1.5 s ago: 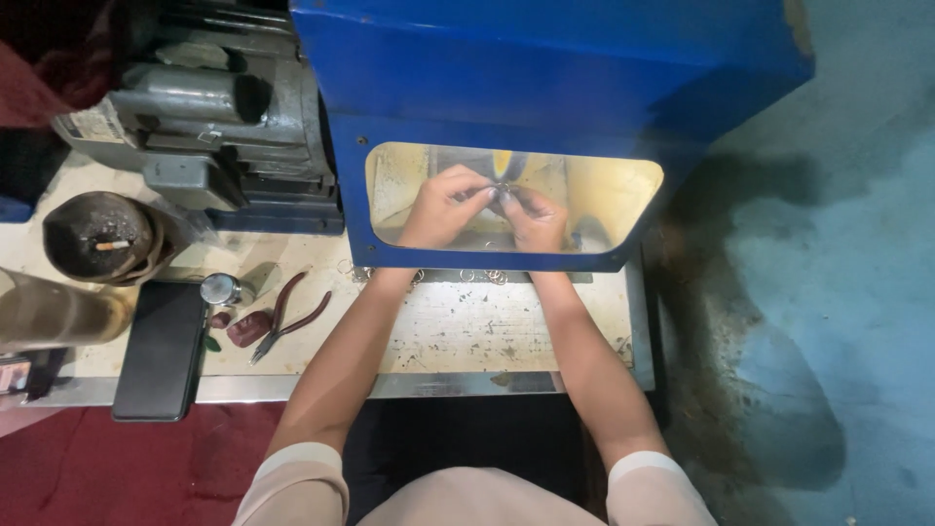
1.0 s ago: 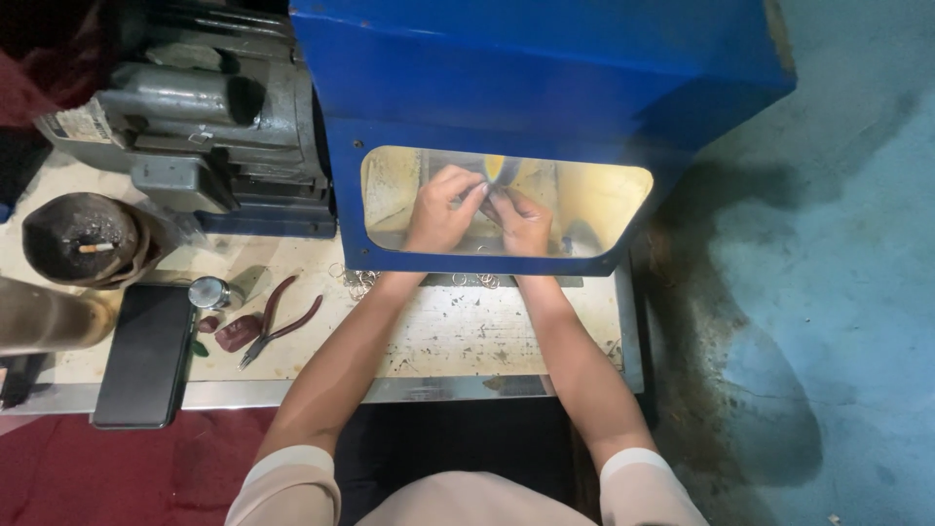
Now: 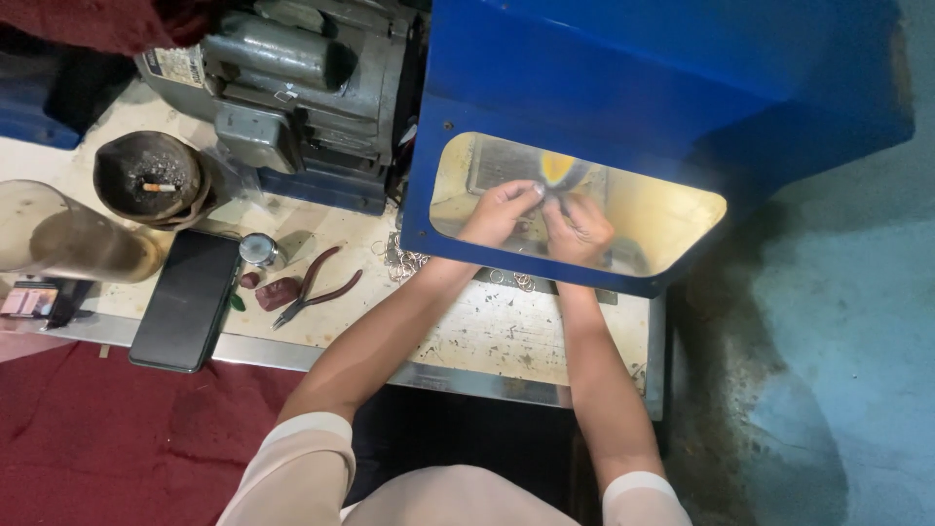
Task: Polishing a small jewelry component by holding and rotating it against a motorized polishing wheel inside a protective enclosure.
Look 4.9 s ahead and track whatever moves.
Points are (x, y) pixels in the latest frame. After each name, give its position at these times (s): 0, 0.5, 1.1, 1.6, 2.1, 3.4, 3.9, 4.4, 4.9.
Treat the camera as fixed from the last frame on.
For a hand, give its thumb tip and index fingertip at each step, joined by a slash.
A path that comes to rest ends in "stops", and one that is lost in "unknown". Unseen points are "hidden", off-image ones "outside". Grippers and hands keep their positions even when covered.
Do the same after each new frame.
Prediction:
small silver ring: hidden hidden hidden hidden hidden hidden hidden (520, 218) (530, 191)
small greenish polishing compound piece: hidden hidden hidden hidden hidden hidden (535, 193) (556, 208) hidden
left hand: (545, 191)/(546, 188) (539, 193)/(540, 181) (543, 192)/(542, 185) (534, 187)/(536, 180) (536, 187)/(537, 178) (474, 145)/(470, 144) (506, 268)/(506, 253) (523, 228)/(528, 212) (533, 188)/(526, 176)
right hand: (553, 192)/(546, 198) (545, 204)/(552, 198) (551, 197)/(543, 202) (546, 191)/(541, 200) (545, 193)/(544, 200) (484, 262)/(488, 251) (536, 198)/(562, 175) (542, 214)/(549, 193) (531, 197)/(537, 186)

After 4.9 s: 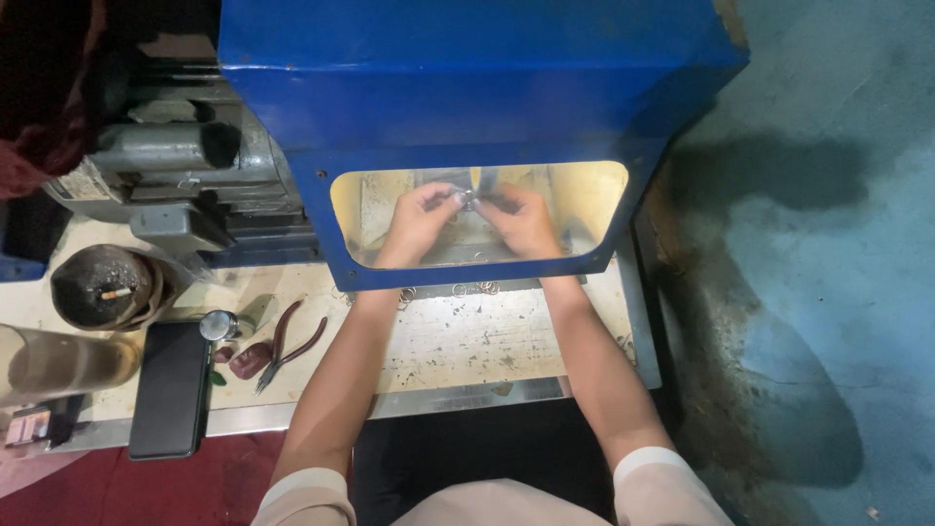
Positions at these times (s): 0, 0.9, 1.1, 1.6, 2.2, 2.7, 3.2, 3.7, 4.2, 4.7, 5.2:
left hand: (468, 193)/(461, 183) (476, 188)/(475, 179) (474, 189)/(473, 180) (472, 186)/(476, 183) (478, 200)/(476, 188) (463, 185)/(464, 179) (482, 198)/(481, 191) (470, 190)/(475, 184) (471, 198)/(475, 198) (473, 190)/(477, 180) (479, 195)/(483, 184)

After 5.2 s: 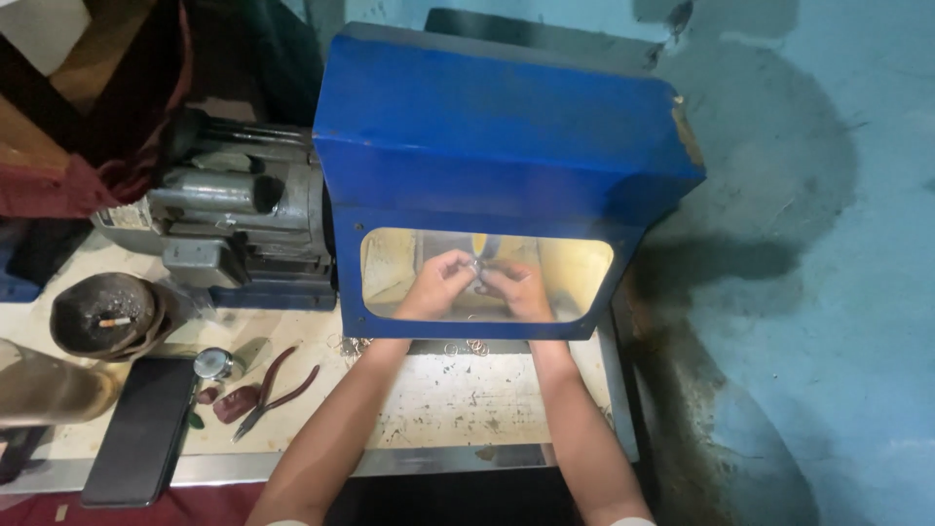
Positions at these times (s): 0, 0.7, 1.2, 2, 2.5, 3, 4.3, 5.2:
left hand: (480, 269)/(485, 259) (471, 258)/(473, 254) (471, 259)/(457, 245) (481, 258)/(479, 251) (472, 264)/(469, 252) (474, 264)/(475, 254) (469, 264)/(471, 255) (477, 269)/(478, 261)

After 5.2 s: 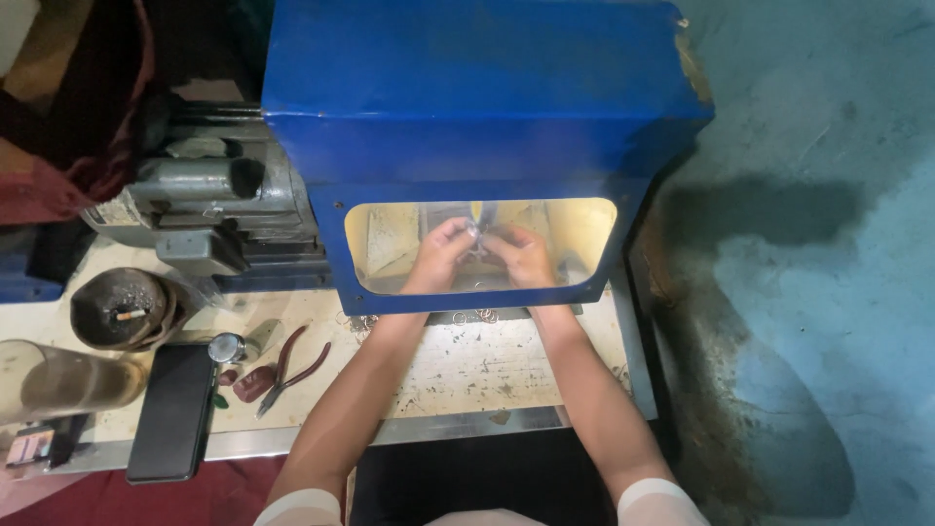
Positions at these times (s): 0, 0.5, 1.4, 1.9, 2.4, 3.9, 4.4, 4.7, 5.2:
small silver ring: (475, 229) (474, 234) (472, 230) (470, 227) (477, 234) (470, 227) (442, 212) (425, 211) (434, 211)
left hand: (480, 233)/(481, 224) (470, 236)/(473, 232) (470, 235)/(474, 231) (472, 224)/(475, 221) (484, 233)/(484, 226) (467, 230)/(467, 224) (434, 218)/(427, 203) (424, 213)/(419, 205) (431, 211)/(424, 203)
right hand: (475, 237)/(482, 231) (467, 240)/(474, 233) (470, 232)/(475, 231) (474, 234)/(478, 232) (478, 232)/(482, 236) (470, 234)/(468, 237) (494, 220)/(501, 222) (473, 235)/(487, 221) (469, 241)/(510, 205)

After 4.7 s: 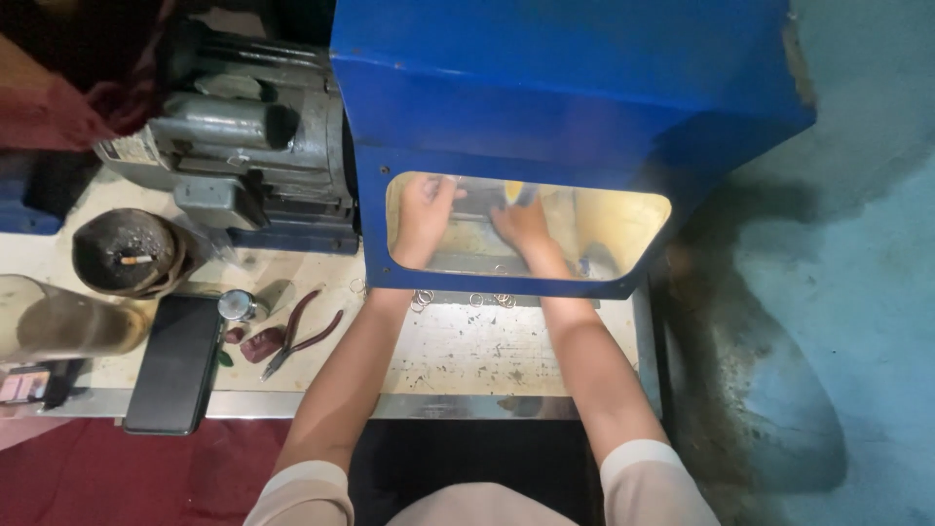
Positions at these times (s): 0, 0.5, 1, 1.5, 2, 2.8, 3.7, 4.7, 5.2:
small silver ring: (451, 180) (461, 181) (462, 182) (501, 210) (504, 205) (510, 217) (509, 219) (507, 204) (502, 201)
small greenish polishing compound piece: hidden (500, 212) (483, 255) hidden hidden hidden hidden hidden hidden
left hand: (452, 182)/(444, 173) (459, 181)/(450, 171) (463, 179)/(456, 175) (501, 209)/(503, 199) (502, 204)/(507, 202) (506, 222)/(511, 217) (504, 223)/(508, 216) (508, 203)/(508, 196) (505, 202)/(506, 195)
right hand: (495, 210)/(510, 197) (496, 217)/(540, 183) (471, 265)/(478, 236) (504, 216)/(506, 214) (504, 211)/(504, 216) (508, 219)/(506, 225) (513, 222)/(512, 218) (516, 208)/(517, 214) (508, 206)/(510, 220)

